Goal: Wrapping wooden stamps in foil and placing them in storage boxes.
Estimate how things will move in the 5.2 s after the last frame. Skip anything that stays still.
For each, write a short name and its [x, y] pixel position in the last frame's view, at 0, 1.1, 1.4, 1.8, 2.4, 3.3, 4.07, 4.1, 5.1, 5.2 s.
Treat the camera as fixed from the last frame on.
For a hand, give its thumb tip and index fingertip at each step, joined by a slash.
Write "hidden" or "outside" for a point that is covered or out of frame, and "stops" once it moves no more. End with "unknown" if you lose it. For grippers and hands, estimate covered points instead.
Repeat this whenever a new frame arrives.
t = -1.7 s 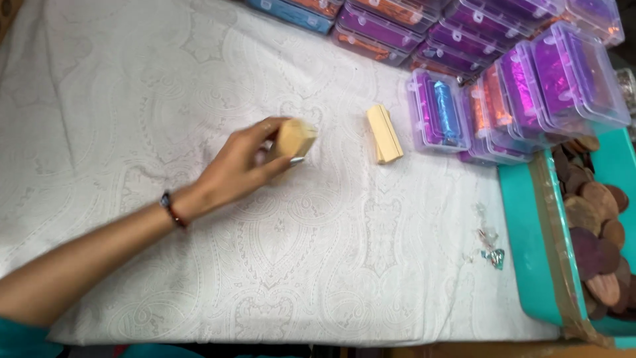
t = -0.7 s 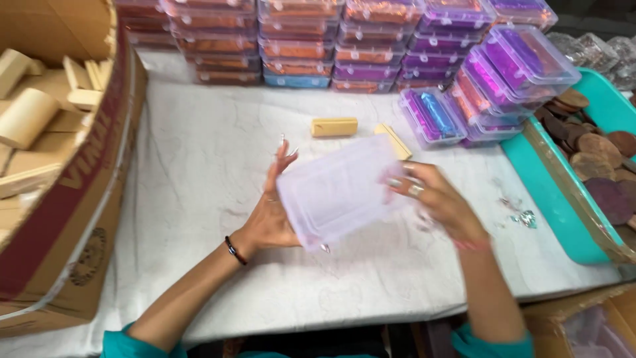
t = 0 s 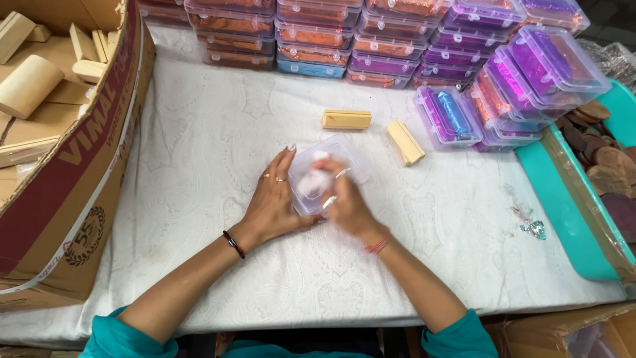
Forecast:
clear plastic hinged box: [326, 175] [332, 173] [331, 171] [335, 169] [325, 169] [319, 165] [339, 176] [341, 174] [319, 155] [321, 159]
pale pink wiping cloth: [314, 182] [308, 186] [371, 165] [386, 155] [301, 197] [299, 195] [341, 184] [329, 189] [376, 149] [378, 149]
left hand: [316, 226]/[290, 152] [318, 225]/[290, 148] [319, 223]/[300, 156] [322, 223]/[297, 161] [272, 160]/[290, 153] [273, 160]/[287, 152] [330, 222]/[319, 171] [328, 222]/[318, 171] [269, 157]/[280, 150] [272, 158]/[280, 150]
right hand: [330, 179]/[332, 158] [315, 195]/[298, 181] [364, 161]/[359, 144] [376, 155]/[373, 139] [309, 204]/[307, 185] [308, 195]/[304, 181] [339, 197]/[330, 181] [327, 207]/[320, 190] [371, 154]/[374, 148] [374, 153]/[380, 147]

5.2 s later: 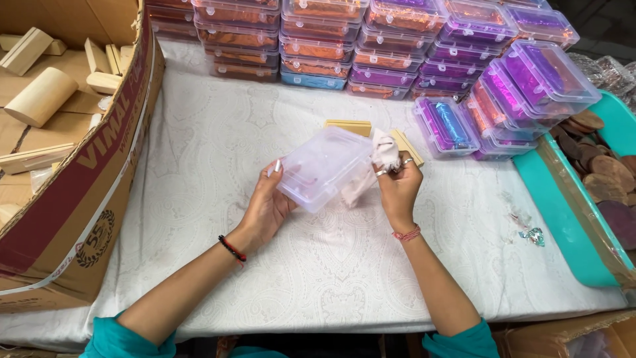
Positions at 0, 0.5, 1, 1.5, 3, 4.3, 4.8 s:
clear plastic hinged box: [324, 168] [318, 178] [328, 185] [327, 181] [327, 198] [325, 197] [306, 176]
pale pink wiping cloth: [379, 159] [362, 178] [382, 177] [396, 154] [310, 166] [335, 175] [288, 199]
left hand: [277, 166]/[284, 159] [274, 165]/[284, 165] [293, 176]/[295, 158] [280, 166]/[296, 166] [286, 176]/[299, 165] [280, 172]/[299, 165] [259, 165]/[279, 155]
right hand: [375, 163]/[381, 157] [358, 178]/[363, 166] [381, 173]/[377, 162] [431, 162]/[421, 142] [317, 160]/[305, 144] [344, 180]/[333, 183] [303, 212]/[289, 202]

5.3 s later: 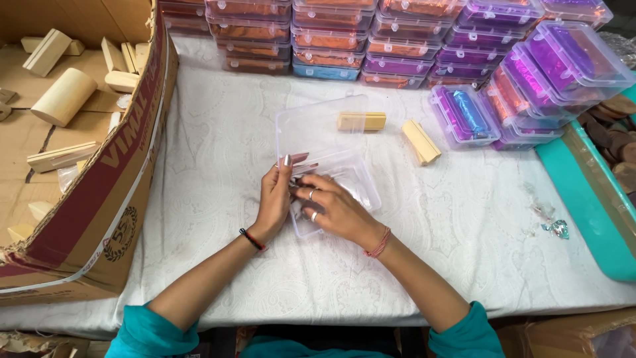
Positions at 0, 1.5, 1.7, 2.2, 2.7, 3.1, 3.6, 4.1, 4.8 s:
clear plastic hinged box: [326, 166] [324, 172] [326, 168] [328, 172] [322, 168] [346, 159] [334, 177] [320, 154] [260, 119]
pale pink wiping cloth: [301, 189] [342, 192] [302, 204] [345, 186] [300, 215] [316, 195] [325, 178] [334, 163] [409, 162]
left hand: [286, 161]/[304, 160] [284, 161]/[301, 160] [283, 161]/[300, 163] [284, 161]/[301, 158] [278, 163]/[296, 163] [273, 173]/[303, 149] [285, 163]/[302, 145] [288, 159]/[302, 134] [274, 149]/[275, 121]
right hand: [307, 207]/[299, 194] [350, 198]/[340, 192] [311, 219]/[301, 211] [362, 196]/[355, 198] [307, 212]/[302, 203] [309, 209]/[313, 178] [384, 150]/[382, 169] [318, 198]/[306, 185] [412, 136]/[414, 127]

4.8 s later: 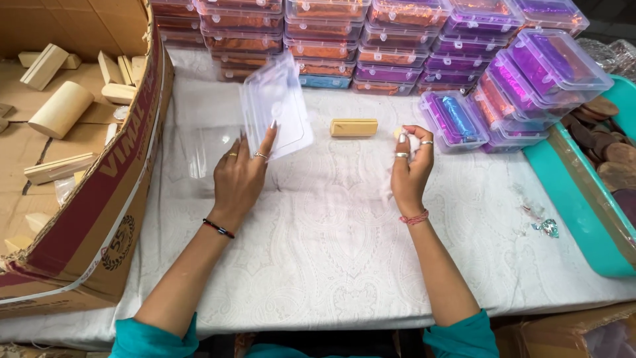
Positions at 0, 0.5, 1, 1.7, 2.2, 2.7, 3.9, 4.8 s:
clear plastic hinged box: [253, 124] [249, 113] [218, 108] stops
pale pink wiping cloth: [399, 164] [400, 170] [405, 184] [342, 185] [255, 241] [258, 230] [258, 232] [349, 219]
blue and silver foil sheet: hidden hidden hidden hidden hidden hidden outside [281, 224]
left hand: [268, 155]/[268, 126] [285, 133]/[247, 98] [303, 151]/[282, 109] outside outside outside outside [279, 214]/[268, 190]
right hand: [401, 139]/[403, 131] [425, 135]/[405, 139] [453, 133]/[381, 125] [331, 175]/[337, 180] [249, 241]/[251, 228] [253, 230]/[255, 222] [250, 232]/[254, 224] [327, 189]/[313, 189]

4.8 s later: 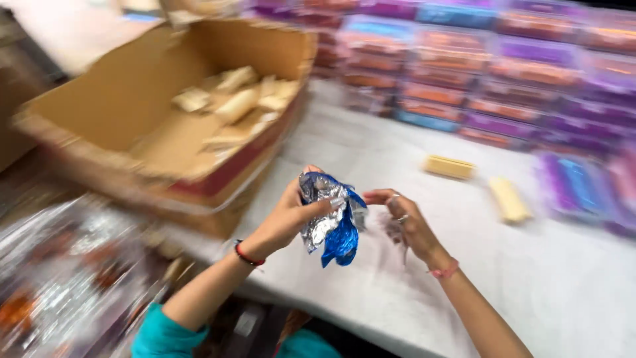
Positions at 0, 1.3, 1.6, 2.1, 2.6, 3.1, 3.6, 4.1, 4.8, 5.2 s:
grooved wooden stamp block: [448, 167] [448, 167] [448, 167] [418, 153] [408, 164] [381, 184] [389, 191] [384, 194] stops
pale pink wiping cloth: [396, 231] [433, 212] [445, 164] [436, 154] [432, 167] [400, 188] [412, 189] [431, 188] [423, 207] [421, 205]
blue and silver foil sheet: [332, 217] [383, 199] [387, 212] [385, 216] [384, 217] [378, 220] [382, 220] [381, 223] stops
left hand: [330, 206]/[327, 185] [410, 214]/[387, 175] [401, 237]/[398, 187] [394, 244]/[398, 198] [392, 247]/[395, 201] [356, 263]/[364, 224] [376, 200]/[384, 174] [371, 205]/[383, 180] [371, 205]/[377, 165] [374, 199]/[374, 169]
right hand: [380, 197]/[368, 196] [432, 212]/[429, 208] [441, 159]/[441, 146] [424, 157]/[423, 147] [411, 175]/[416, 158] [386, 198]/[387, 178] [397, 193]/[399, 174] [412, 186]/[412, 184] [400, 208]/[402, 197] [397, 211]/[400, 188]

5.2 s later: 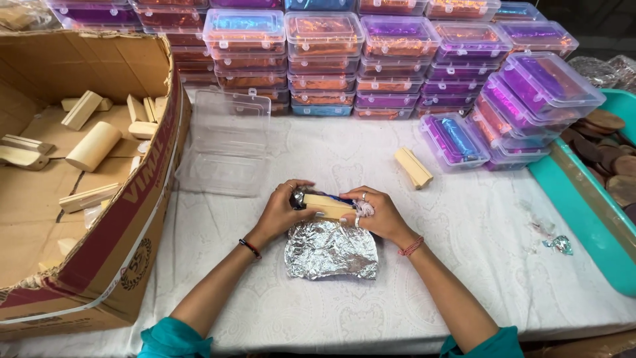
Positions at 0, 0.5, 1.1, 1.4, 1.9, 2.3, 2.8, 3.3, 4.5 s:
pale pink wiping cloth: [364, 209] [367, 209] [363, 214] [365, 220] [360, 227] [360, 226] [372, 226] [379, 206] [383, 210]
blue and silver foil sheet: [332, 239] [330, 237] [331, 236] [331, 235] [327, 236] [334, 232] [337, 200] stops
left hand: [317, 213]/[310, 182] [318, 212]/[313, 188] [321, 218]/[320, 198] [317, 217]/[319, 198] [272, 240]/[276, 225] [320, 261]/[328, 242] [324, 184]/[323, 178] [324, 211]/[320, 204] [321, 201]/[322, 204]
right hand: [343, 220]/[340, 196] [346, 221]/[342, 197] [346, 220]/[342, 200] [346, 218]/[344, 203] [344, 219]/[345, 208] [344, 220]/[344, 208] [352, 230]/[359, 218] [352, 205]/[355, 203] [360, 198]/[363, 212]

